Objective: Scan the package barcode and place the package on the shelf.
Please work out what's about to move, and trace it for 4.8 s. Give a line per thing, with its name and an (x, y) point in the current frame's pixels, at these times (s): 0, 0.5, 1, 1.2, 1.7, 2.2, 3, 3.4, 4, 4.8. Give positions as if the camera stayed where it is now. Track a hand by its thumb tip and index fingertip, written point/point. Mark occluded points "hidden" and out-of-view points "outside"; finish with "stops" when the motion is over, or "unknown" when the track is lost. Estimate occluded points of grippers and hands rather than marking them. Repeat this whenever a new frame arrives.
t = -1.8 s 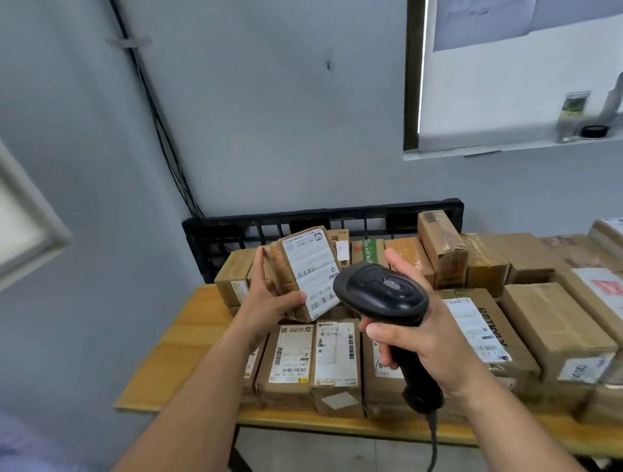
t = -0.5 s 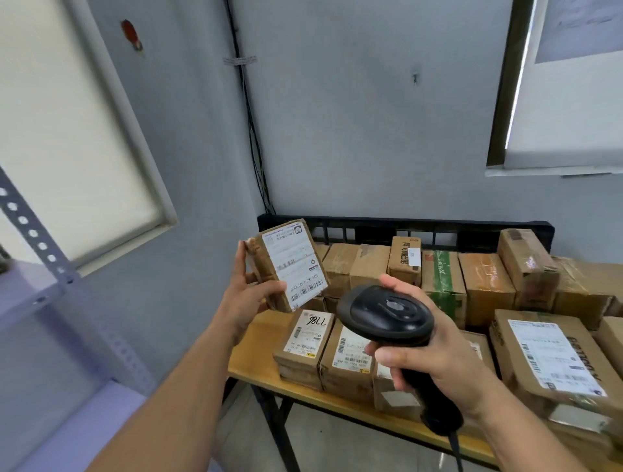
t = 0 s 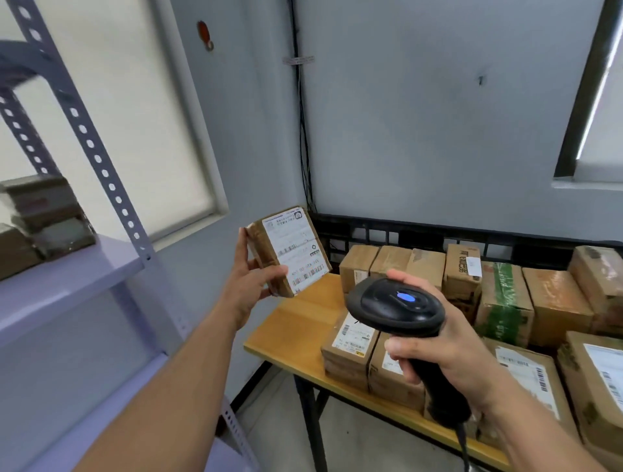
black handheld barcode scanner: (402, 317) (294, 284) (112, 273) (68, 261) (41, 244) (47, 237) (121, 257) (228, 292) (419, 296) (425, 253)
small cardboard box with large white label: (289, 251) (191, 238) outside outside outside outside outside stops
small cardboard box with handwritten characters on label: (358, 266) (358, 266) (358, 266) (358, 266) (358, 266) (358, 266) (358, 266) (358, 266) (358, 266) (367, 254)
left hand: (284, 273)/(246, 229) (185, 259)/(140, 222) outside outside outside outside (0, 239)/outside (180, 309)/(146, 284) (360, 307)/(329, 275) (374, 253)/(368, 244)
right hand: (384, 353)/(384, 274) (274, 320)/(280, 238) (101, 309)/(88, 234) (59, 293)/(44, 223) (30, 270)/(24, 211) (36, 264)/(30, 206) (109, 288)/(106, 224) (217, 324)/(216, 255) (397, 327)/(411, 252) (407, 272)/(425, 224)

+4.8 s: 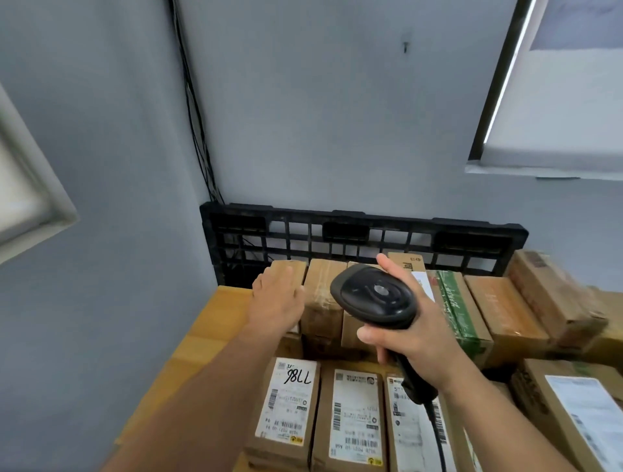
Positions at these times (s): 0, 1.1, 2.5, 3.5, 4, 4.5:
black handheld barcode scanner: (381, 307) (363, 330) outside hidden hidden hidden
small cardboard box with handwritten characters on label: (288, 276) (259, 287) (123, 361) hidden hidden hidden
left hand: (298, 283)/(289, 268) (258, 317)/(223, 271) (95, 469)/(1, 371) unknown
right hand: (357, 341)/(375, 258) (340, 372)/(359, 270) outside unknown

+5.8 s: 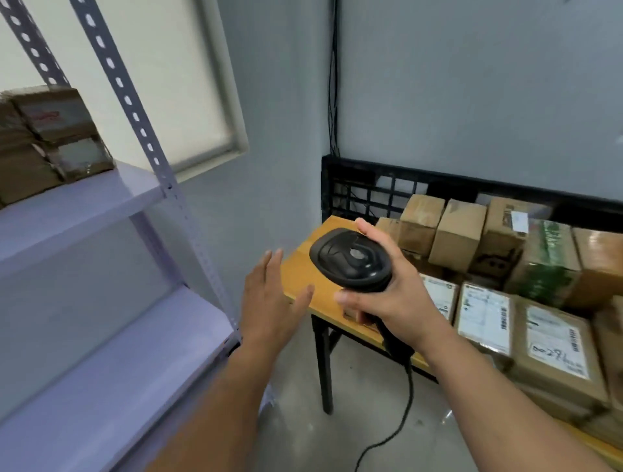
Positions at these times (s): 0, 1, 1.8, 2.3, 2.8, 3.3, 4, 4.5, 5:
black handheld barcode scanner: (356, 270) (457, 268) (428, 272) (428, 278) (466, 274) (475, 288) (396, 288) (258, 311) (206, 316)
cardboard box marked 7786: (355, 313) (381, 279) (374, 278) (354, 269) (357, 232) (342, 222) (290, 213) (202, 234) (175, 232)
left hand: (310, 284)/(277, 249) (368, 274)/(349, 267) (359, 285)/(345, 267) (355, 304)/(319, 258) (359, 273)/(317, 217) (349, 265)/(303, 208) (292, 257)/(248, 198) (185, 282)/(150, 218) (151, 287)/(102, 214)
right hand: (334, 301)/(353, 220) (437, 287)/(459, 233) (409, 287)/(429, 241) (408, 296)/(426, 242) (440, 302)/(457, 227) (451, 318)/(459, 237) (367, 325)/(386, 239) (220, 351)/(268, 252) (170, 357)/(213, 255)

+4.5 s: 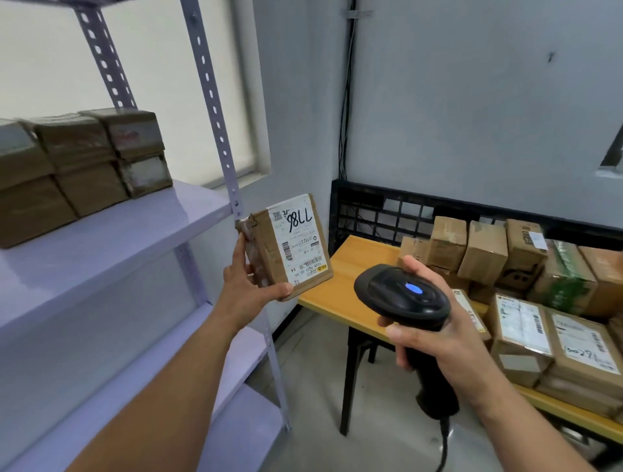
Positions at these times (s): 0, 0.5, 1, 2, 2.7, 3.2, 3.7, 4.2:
black handheld barcode scanner: (409, 308) (370, 311) (235, 274) (35, 257) (57, 252) (189, 261) (425, 279) (543, 275)
cardboard box marked 7786: (287, 247) (267, 244) (108, 218) outside outside stops
left hand: (296, 289)/(245, 231) (272, 292)/(216, 226) (100, 279)/outside outside outside (63, 252)/outside (353, 296)/(320, 270) (444, 303)/(412, 278)
right hand: (386, 341)/(401, 259) (345, 347)/(363, 260) (213, 319)/(221, 221) (7, 299)/(13, 207) (34, 291)/(38, 205) (172, 298)/(169, 215) (409, 311)/(413, 237) (523, 293)/(530, 239)

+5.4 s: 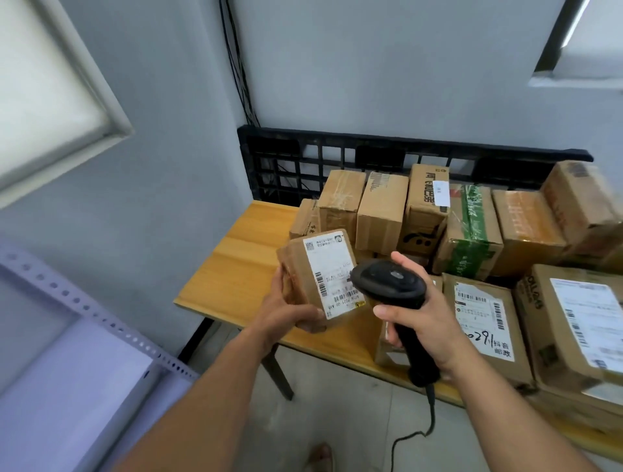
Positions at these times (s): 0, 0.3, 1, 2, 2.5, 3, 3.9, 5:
black handheld barcode scanner: (394, 293) (405, 303) (393, 341) outside outside outside outside (450, 368)
cardboard box with yellow-cornered white label: (321, 275) (284, 256) (213, 243) hidden hidden hidden hidden hidden
left hand: (320, 319)/(286, 266) (291, 300)/(234, 233) (226, 290)/(147, 198) unknown
right hand: (370, 319)/(385, 255) (381, 348)/(388, 240) (362, 400)/(371, 266) outside unknown

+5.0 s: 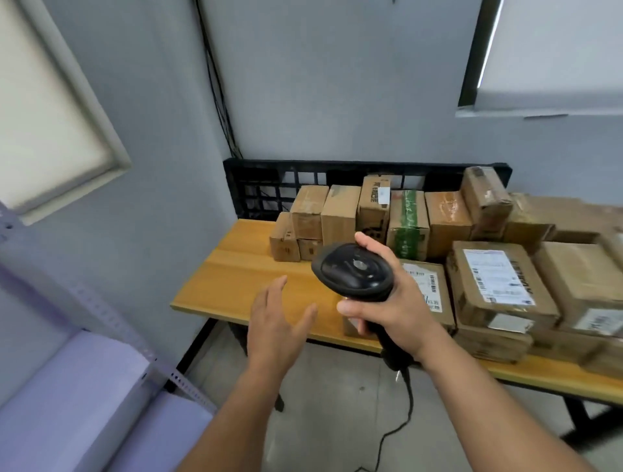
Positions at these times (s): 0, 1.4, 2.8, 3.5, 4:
black handheld barcode scanner: (359, 281) (387, 279) (364, 301) (240, 309) (133, 326)
cardboard box with taped white label and side sticker: (354, 326) (360, 268) (226, 277) (130, 308) outside
left hand: (314, 303)/(284, 273) (365, 293)/(343, 274) (217, 280)/(226, 238) (162, 327)/(155, 269) (97, 361)/(75, 314)
right hand: (335, 311)/(353, 236) (370, 292)/(386, 253) (349, 344)/(342, 256) (217, 355)/(228, 256) (98, 370)/(131, 267)

